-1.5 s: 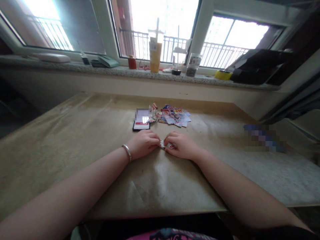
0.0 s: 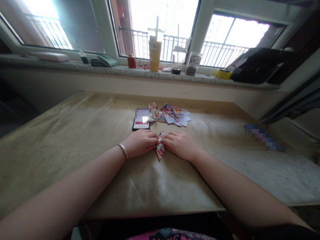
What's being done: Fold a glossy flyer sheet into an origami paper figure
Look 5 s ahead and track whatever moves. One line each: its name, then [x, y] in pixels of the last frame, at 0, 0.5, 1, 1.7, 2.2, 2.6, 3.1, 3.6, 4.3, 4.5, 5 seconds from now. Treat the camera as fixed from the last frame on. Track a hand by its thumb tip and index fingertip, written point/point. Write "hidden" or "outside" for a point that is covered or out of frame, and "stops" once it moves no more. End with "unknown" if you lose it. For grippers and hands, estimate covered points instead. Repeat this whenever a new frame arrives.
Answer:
colorful folded flyer sheet: [161, 146] [161, 144] [162, 142] [161, 142] [162, 138] stops
left hand: [158, 146]/[158, 145] [157, 145]/[158, 144] [160, 147]/[158, 145] [160, 144]/[156, 145] [159, 144]/[159, 144] [160, 142]/[158, 144] [159, 141]/[156, 143] [159, 141]/[157, 139] [160, 143]/[163, 140] stops
right hand: [163, 146]/[161, 144] [165, 146]/[162, 144] [166, 145]/[165, 146] [164, 146]/[164, 144] [165, 145]/[164, 145] [164, 141]/[165, 144] [164, 141]/[166, 143] [164, 140]/[167, 142] [164, 140]/[164, 137] [164, 140]/[164, 139] [164, 141]/[165, 140]

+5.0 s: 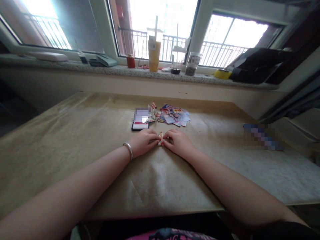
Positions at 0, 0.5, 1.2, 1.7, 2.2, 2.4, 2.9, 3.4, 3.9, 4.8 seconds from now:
left hand: [159, 141]/[162, 141] [160, 142]/[160, 142] [159, 145]/[160, 146] [157, 146]/[161, 147] [156, 146]/[161, 147] [156, 146]/[159, 148] [158, 147]/[161, 148] [156, 145]/[159, 145] stops
right hand: [163, 141]/[164, 141] [164, 142]/[165, 140] [163, 142]/[165, 141] [162, 142]/[165, 141] [164, 142]/[165, 141] [165, 143]/[165, 141] [162, 146]/[164, 143] [165, 147]/[163, 145] [163, 147]/[165, 146] [164, 143]/[165, 142]

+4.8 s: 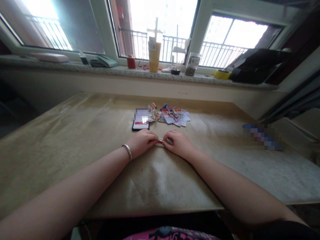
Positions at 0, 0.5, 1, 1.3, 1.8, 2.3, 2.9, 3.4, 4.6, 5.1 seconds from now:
left hand: [157, 141]/[158, 143] [156, 142]/[157, 142] [156, 143]/[159, 140] [159, 144]/[157, 145] [159, 143]/[155, 145] [156, 141]/[156, 144] [160, 148]/[158, 145] [159, 141]/[159, 144] [155, 142]/[159, 145] [158, 145]/[160, 144]

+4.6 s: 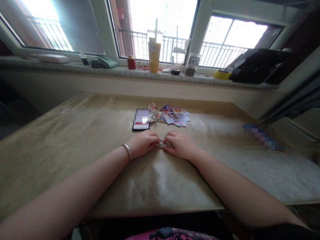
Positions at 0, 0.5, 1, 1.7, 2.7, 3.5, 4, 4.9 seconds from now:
colorful folded flyer sheet: [162, 143] [162, 143] [162, 143] [161, 140] stops
left hand: [155, 143]/[159, 145] [158, 145]/[160, 145] [159, 144]/[158, 144] [159, 141]/[157, 140] [157, 137]/[157, 137] [160, 138]/[157, 138] stops
right hand: [164, 148]/[165, 145] [164, 146]/[166, 144] [163, 144]/[165, 144] [165, 140]/[166, 141] [166, 139]/[167, 141] [163, 139]/[166, 144] stops

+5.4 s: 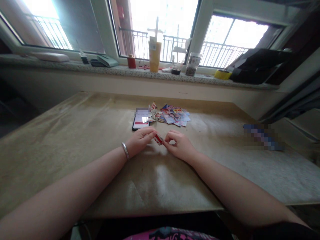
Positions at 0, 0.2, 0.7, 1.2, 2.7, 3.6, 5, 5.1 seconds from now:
left hand: [157, 132]/[158, 139] [160, 138]/[160, 140] [160, 142]/[160, 141] [161, 138]/[158, 145] [161, 143]/[161, 144] stops
right hand: [164, 143]/[167, 146] [164, 141]/[168, 143] [164, 140]/[167, 140] [161, 144]/[163, 141] [165, 140]/[163, 139] [165, 141]/[163, 136] [166, 140]/[165, 142] [166, 140]/[165, 142]

